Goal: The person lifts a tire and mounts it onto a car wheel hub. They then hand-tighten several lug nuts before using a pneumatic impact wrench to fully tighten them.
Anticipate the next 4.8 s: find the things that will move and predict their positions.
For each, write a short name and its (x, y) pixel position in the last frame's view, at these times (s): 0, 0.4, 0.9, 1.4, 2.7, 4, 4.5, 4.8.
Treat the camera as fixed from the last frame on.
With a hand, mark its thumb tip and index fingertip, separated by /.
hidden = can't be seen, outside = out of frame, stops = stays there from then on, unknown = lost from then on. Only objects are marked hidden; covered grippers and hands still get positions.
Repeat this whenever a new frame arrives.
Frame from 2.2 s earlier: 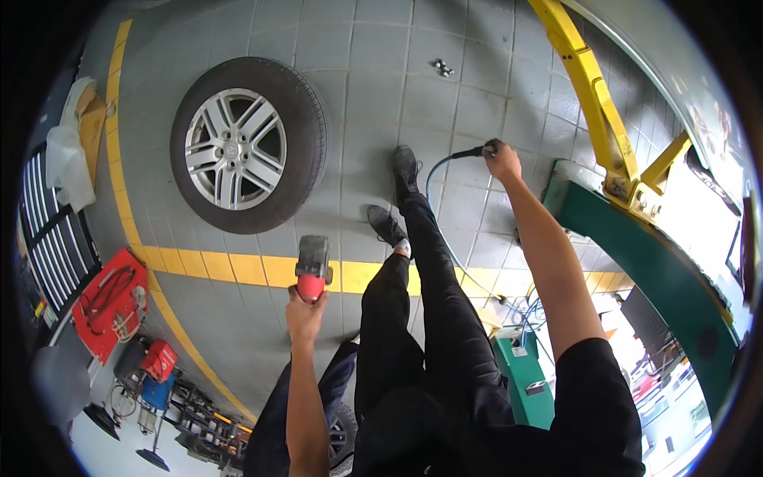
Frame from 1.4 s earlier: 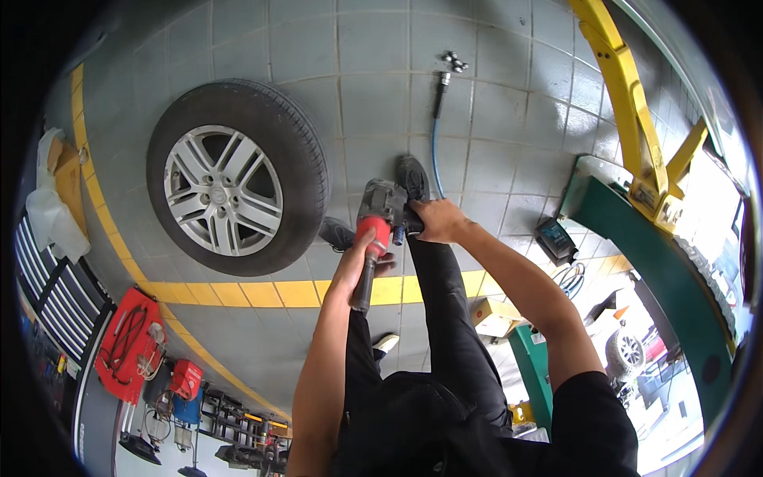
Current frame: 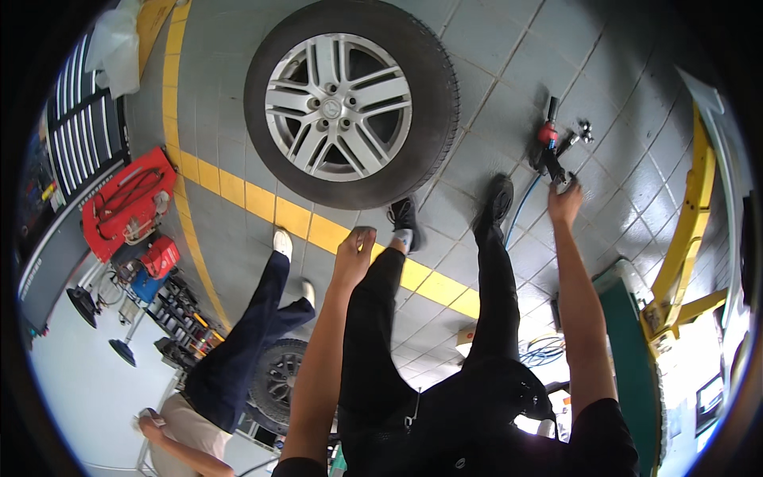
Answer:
car wheel with black tire and silver rim: (342, 106) (342, 106) (345, 105) (346, 104) (190, 135) (257, 153) (280, 121) (290, 113)
left hand: (374, 233)/(371, 232) (335, 229)/(340, 229) (336, 255)/(340, 254) (305, 233)/(309, 231) (255, 254)/(281, 225) (61, 330)/(70, 321) (196, 123)/(199, 91) (240, 118)/(248, 100)
right hand: (553, 182)/(573, 175) (417, 182)/(432, 163) (369, 137)/(390, 128) (367, 131)/(393, 128) (187, 89)/(207, 20) (225, 156)/(253, 116) (350, 238)/(349, 240) (344, 244)/(328, 209)

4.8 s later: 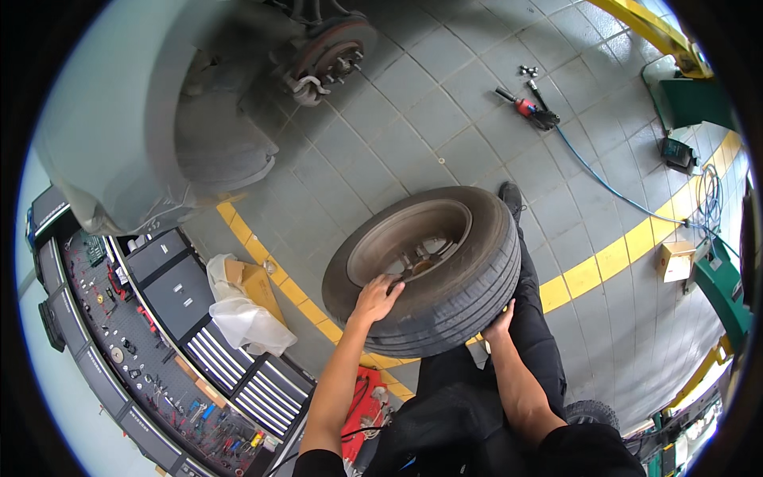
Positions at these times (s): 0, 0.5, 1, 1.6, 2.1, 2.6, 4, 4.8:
car wheel with black tire and silver rim: (420, 265) (429, 271) (427, 242) (425, 153) (392, 113) (401, 119) (392, 126) (372, 118)
left hand: (402, 285)/(396, 276) (421, 283)/(413, 290) (422, 261)/(411, 269) (349, 134)/(353, 151) (279, 90)/(281, 92) (303, 104)/(286, 78) (270, 161)/(262, 129) (403, 179)/(389, 157)
right hand: (514, 295)/(490, 289) (500, 305)/(480, 304) (501, 277)/(480, 275) (471, 193)/(439, 187) (428, 134)/(430, 131) (420, 109)/(431, 92) (419, 112)/(426, 87) (419, 110)/(421, 95)

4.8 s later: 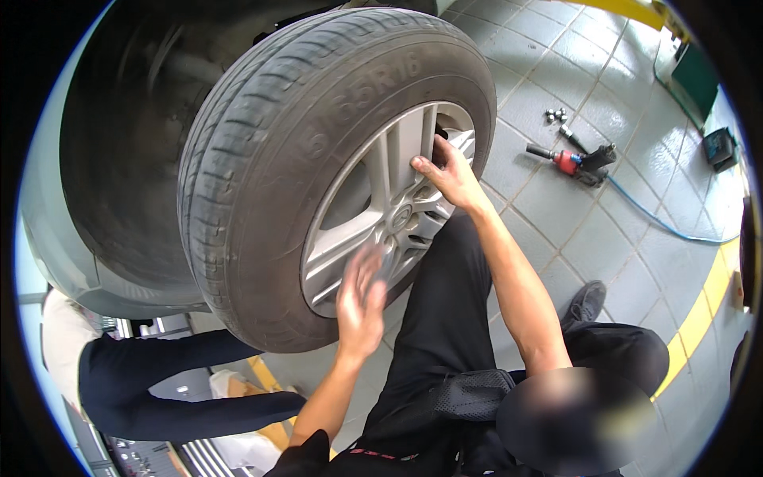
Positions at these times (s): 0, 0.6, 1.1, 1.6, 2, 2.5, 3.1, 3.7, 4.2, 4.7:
car wheel with black tire and silver rim: (341, 185) (326, 173) (338, 184) (339, 187) (332, 188) (340, 143) (332, 141) (322, 135) stops
left hand: (386, 279)/(366, 244) (406, 158)/(382, 149) (386, 182)/(358, 190) (390, 185)/(361, 184) (376, 182)/(346, 180) (362, 139)/(338, 134) (311, 98)/(302, 100) (286, 85)/(290, 91) (278, 79)/(281, 92) (275, 82)/(273, 92)
right hand: (411, 160)/(415, 143) (510, 138)/(493, 144) (480, 216)/(461, 221) (474, 212)/(460, 212) (460, 230)/(444, 221) (460, 202)/(444, 201) (455, 175)/(440, 170) (451, 164)/(440, 163) (453, 164)/(447, 170) (453, 166)/(447, 172)

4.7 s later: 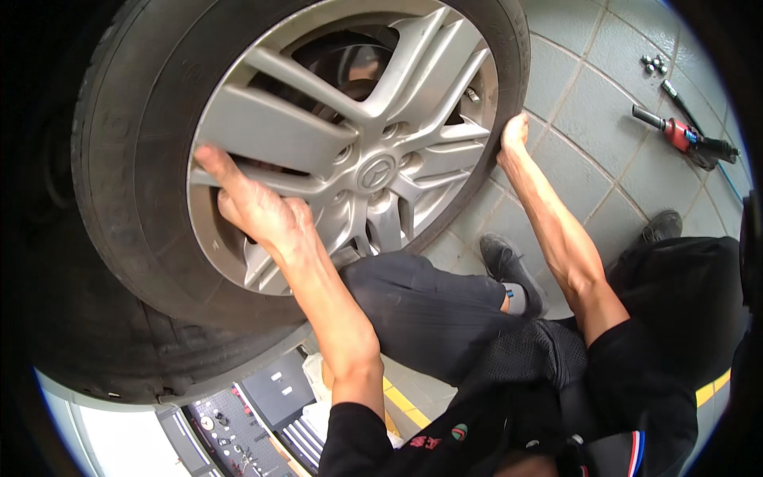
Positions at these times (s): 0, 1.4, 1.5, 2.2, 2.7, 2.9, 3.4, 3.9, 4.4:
car wheel with black tire and silver rim: (334, 149) (319, 166) (318, 168) (322, 163) (341, 167) (359, 137) (363, 139) (349, 172) (322, 158)
left hand: (199, 155)/(221, 135) (206, 200)/(198, 167) (202, 204)/(198, 169) (218, 253)/(226, 215) (283, 232)/(257, 227) (283, 185)/(262, 180) (283, 198)/(260, 187) (278, 251)/(271, 219) (244, 259)/(243, 224)
right hand: (519, 119)/(510, 123) (509, 103)/(504, 111) (509, 104)/(504, 112) (503, 108)/(492, 112) (499, 103)/(477, 101) (515, 86)/(493, 82) (518, 100)/(493, 92) (509, 105)/(483, 100) (643, 22)/(618, 10)

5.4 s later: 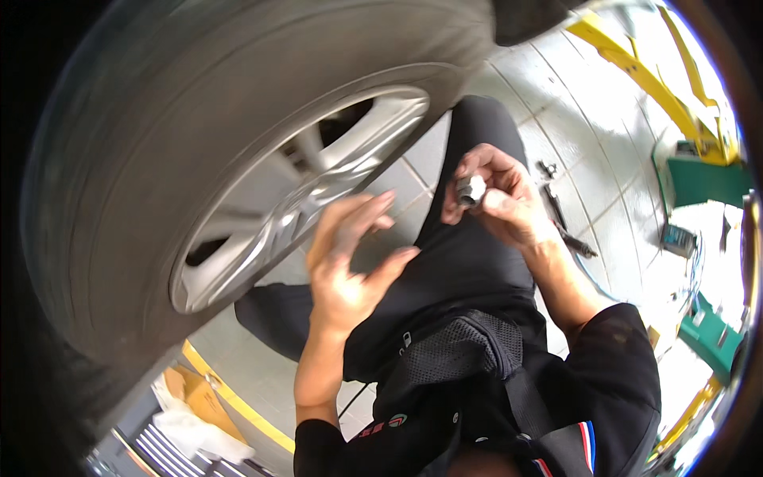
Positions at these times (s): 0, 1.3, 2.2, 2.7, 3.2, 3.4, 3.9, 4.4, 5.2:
chrome lug nut: (471, 190) (304, 193) (301, 184) (293, 190) (300, 184) (305, 185) (307, 185) (304, 190) (298, 188)
left hand: (413, 244)/(389, 197) (305, 226)/(309, 211) (295, 195)/(301, 191) (293, 199)/(297, 193) (297, 192)/(297, 187) (306, 203)/(299, 202) (261, 270)/(248, 266) (243, 264)/(222, 257) (236, 267)/(218, 256)
right hand: (493, 197)/(459, 170) (304, 187)/(309, 190) (314, 177)/(302, 191) (300, 184)/(299, 200) (309, 176)/(303, 189) (317, 172)/(293, 196) (319, 169)/(296, 195) (312, 179)/(300, 203) (302, 178)/(297, 200)

